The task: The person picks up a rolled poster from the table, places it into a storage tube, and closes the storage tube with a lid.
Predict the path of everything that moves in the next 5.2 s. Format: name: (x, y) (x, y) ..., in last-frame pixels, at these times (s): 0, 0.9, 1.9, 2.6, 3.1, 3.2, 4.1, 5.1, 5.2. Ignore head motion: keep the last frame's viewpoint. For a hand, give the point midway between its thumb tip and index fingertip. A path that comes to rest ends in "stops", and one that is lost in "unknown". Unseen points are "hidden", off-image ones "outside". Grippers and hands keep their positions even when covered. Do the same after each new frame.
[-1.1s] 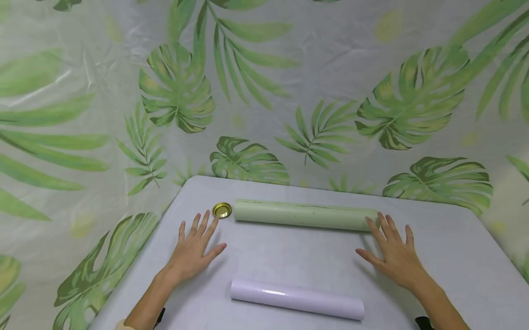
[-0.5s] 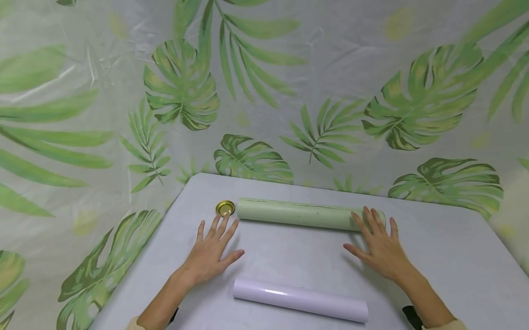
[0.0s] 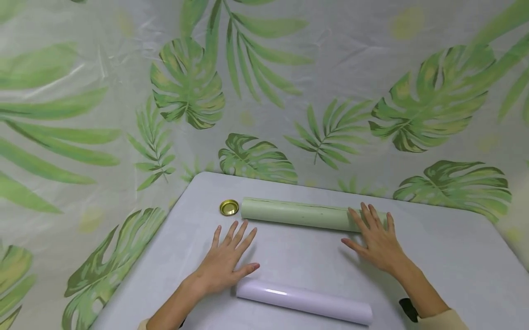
pale green storage tube: (315, 215) (315, 215) (316, 214) (316, 215) (331, 215) (338, 215) (390, 234) (368, 233) (366, 234)
rolled lavender poster: (304, 301) (304, 301) (305, 302) (297, 297) (273, 273) (264, 263) (219, 229) (226, 231) (227, 232)
left hand: (260, 244) (286, 278) (288, 293) (279, 286) (258, 267) (250, 260) (205, 230) (209, 230) (210, 231)
right hand: (348, 223) (337, 216) (334, 215) (335, 216) (352, 217) (358, 218) (407, 239) (385, 236) (384, 236)

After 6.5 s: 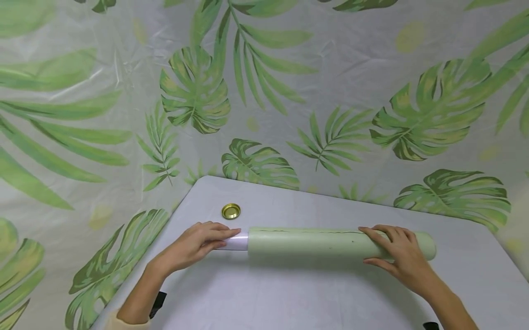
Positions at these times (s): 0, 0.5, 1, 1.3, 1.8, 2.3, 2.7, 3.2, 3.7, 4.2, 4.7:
pale green storage tube: (341, 243) (338, 243) (338, 242) (338, 240) (343, 238) (344, 240) (343, 240) (340, 241) (333, 241) (325, 241) (320, 242)
rolled lavender poster: (250, 241) (252, 242) (252, 241) (251, 239) (252, 232) (256, 231) (258, 232) (262, 232) (274, 235) (284, 236) (288, 238)
left hand: (236, 237) (240, 238) (240, 237) (237, 232) (205, 215) (207, 219) (209, 224) (212, 224) (222, 227) (231, 229) (234, 229)
right hand: (364, 244) (361, 244) (359, 244) (362, 241) (367, 241) (369, 243) (367, 244) (363, 244) (357, 244) (351, 244) (346, 246)

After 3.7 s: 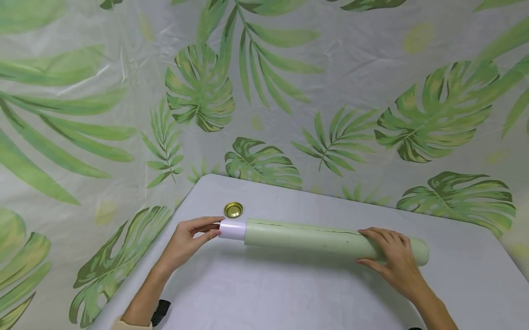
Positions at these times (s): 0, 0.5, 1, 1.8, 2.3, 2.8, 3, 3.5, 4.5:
pale green storage tube: (336, 241) (327, 241) (323, 242) (332, 243) (342, 246) (346, 247) (347, 248) (346, 245) (340, 240)
rolled lavender poster: (277, 235) (287, 236) (290, 238) hidden hidden hidden hidden hidden hidden
left hand: (225, 225) (234, 227) (237, 227) (215, 217) (228, 208) (238, 208) (240, 208) (247, 203) (250, 212)
right hand: (360, 245) (354, 245) (349, 246) (355, 248) (365, 252) (370, 253) (370, 254) (368, 251) (365, 247)

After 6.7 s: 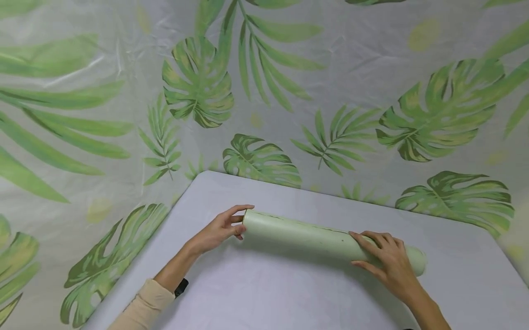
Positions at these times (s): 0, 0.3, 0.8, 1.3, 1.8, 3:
pale green storage tube: (333, 241) (334, 241) (335, 242) (330, 239) (324, 242) (319, 245)
left hand: (255, 217) (257, 216) (258, 218) (261, 221) (260, 225) (257, 229)
right hand: (355, 247) (355, 247) (356, 247) (352, 243) (344, 244) (338, 247)

